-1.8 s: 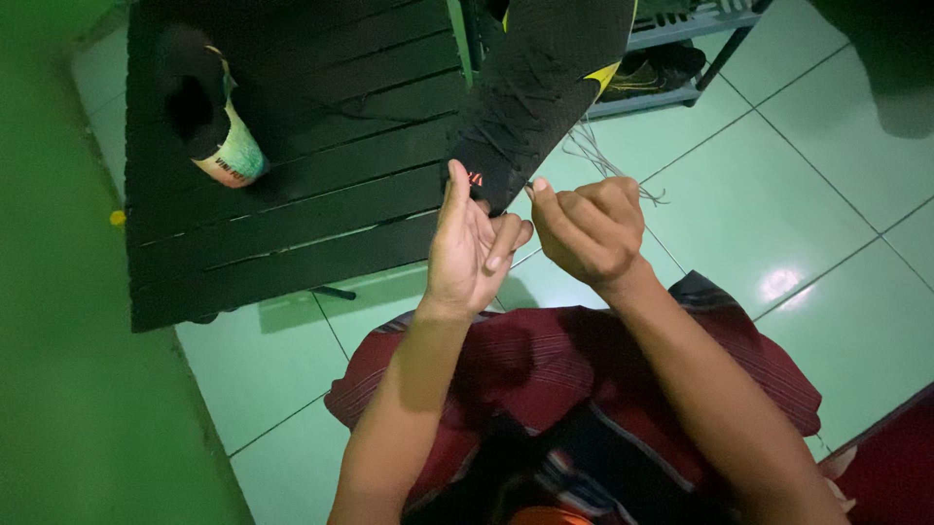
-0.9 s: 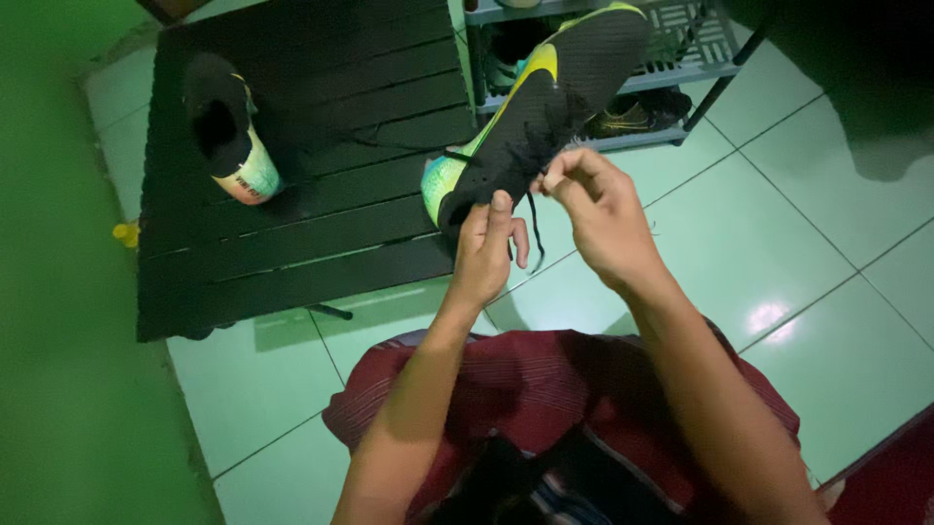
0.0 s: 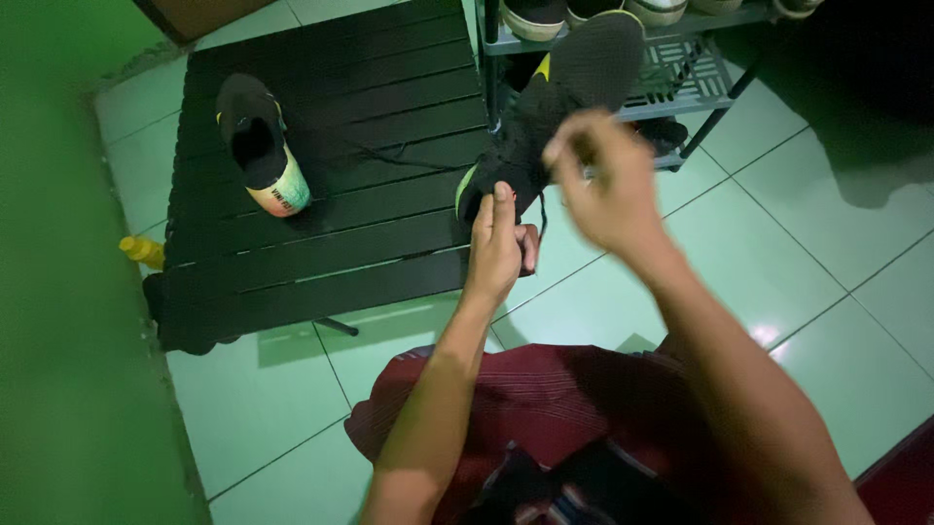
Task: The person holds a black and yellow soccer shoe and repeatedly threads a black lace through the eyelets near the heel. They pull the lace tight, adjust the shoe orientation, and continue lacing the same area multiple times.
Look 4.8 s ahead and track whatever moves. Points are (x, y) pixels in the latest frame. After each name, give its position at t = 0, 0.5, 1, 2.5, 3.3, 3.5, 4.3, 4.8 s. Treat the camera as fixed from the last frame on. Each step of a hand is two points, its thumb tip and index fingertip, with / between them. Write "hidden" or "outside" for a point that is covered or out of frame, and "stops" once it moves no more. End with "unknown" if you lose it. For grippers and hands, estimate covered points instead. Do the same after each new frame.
black and yellow soccer shoe: (546, 114) (550, 114) (540, 141) (559, 117) (573, 121) (566, 123) (535, 119) (551, 134)
black shoelace: (537, 181) (539, 176) (546, 150) (537, 152) (546, 170) (543, 163) (545, 171) (542, 182)
left hand: (496, 187)/(524, 203) (492, 186)/(521, 174) (505, 193)/(534, 201) (484, 196)/(536, 211) (502, 196)/(540, 185) (503, 192)/(541, 194) (509, 199)/(536, 239) (495, 194)/(528, 231)
right hand: (556, 147)/(559, 135) (540, 182)/(558, 163) (571, 74)/(590, 74) (527, 198)/(597, 118) (541, 189)/(560, 179) (585, 177)/(594, 172) (573, 175)/(581, 161) (547, 193)/(560, 184)

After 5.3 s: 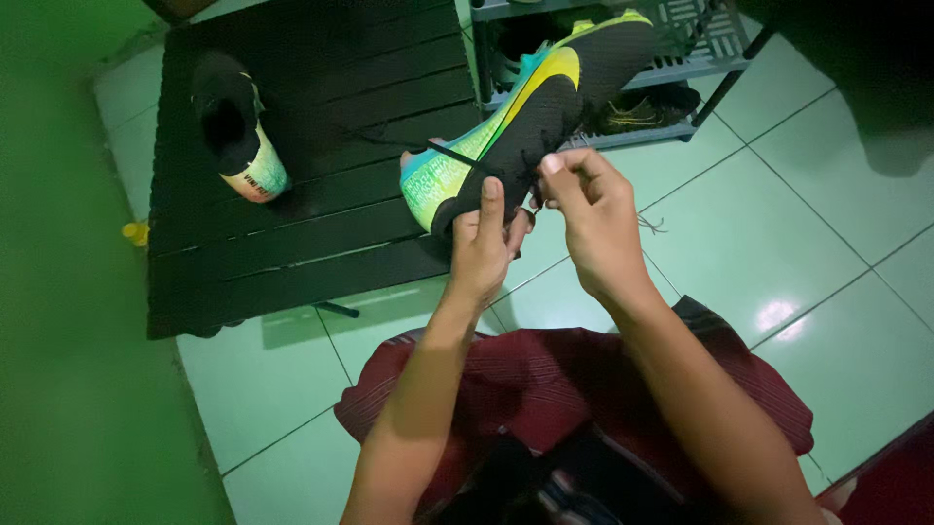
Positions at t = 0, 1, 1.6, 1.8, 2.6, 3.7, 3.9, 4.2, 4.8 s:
black and yellow soccer shoe: (522, 120) (532, 98) (529, 101) (513, 89) (473, 99) (307, 108) (311, 107) (311, 105) (313, 94)
black shoelace: (537, 175) (523, 170) (536, 185) (524, 171) (508, 170) (488, 164) (493, 162) (496, 165) (503, 162)
left hand: (485, 181)/(518, 234) (422, 176)/(517, 144) (475, 164)/(515, 169) (457, 154)/(530, 154) (418, 143)/(447, 157) (252, 140)/(261, 142) (255, 135)/(270, 157) (257, 137)/(270, 140) (282, 131)/(300, 127)
right hand: (544, 165)/(543, 171) (529, 176)/(526, 179) (537, 173)/(532, 176) (537, 173)/(534, 173) (523, 184)/(519, 184) (601, 195)/(598, 203) (616, 192)/(603, 197) (621, 197)/(600, 191) (638, 194)/(632, 201)

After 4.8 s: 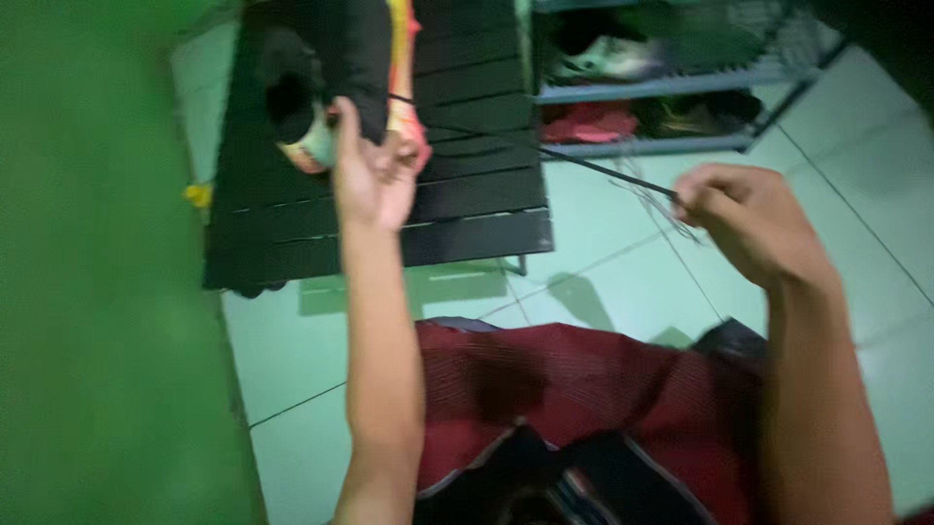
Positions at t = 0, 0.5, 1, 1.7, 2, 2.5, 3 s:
black and yellow soccer shoe: (368, 70) (385, 43) (453, 117) (493, 145) (493, 145) (493, 145) (466, 146)
black shoelace: (547, 152) (647, 145) (660, 139) (694, 180) (705, 151) (663, 157) (618, 179)
left hand: (336, 104)/(353, 102) (397, 119)/(425, 119) (421, 119)/(453, 102) (718, 191)/(712, 178) (705, 163)/(699, 156) (675, 165)/(671, 139) (497, 90)/(467, 98)
right hand: (687, 194)/(679, 202) (760, 170)/(754, 187) (768, 143)/(760, 146) (728, 186)/(725, 177) (723, 163)/(712, 145) (704, 138)/(699, 134) (713, 135)/(690, 144)

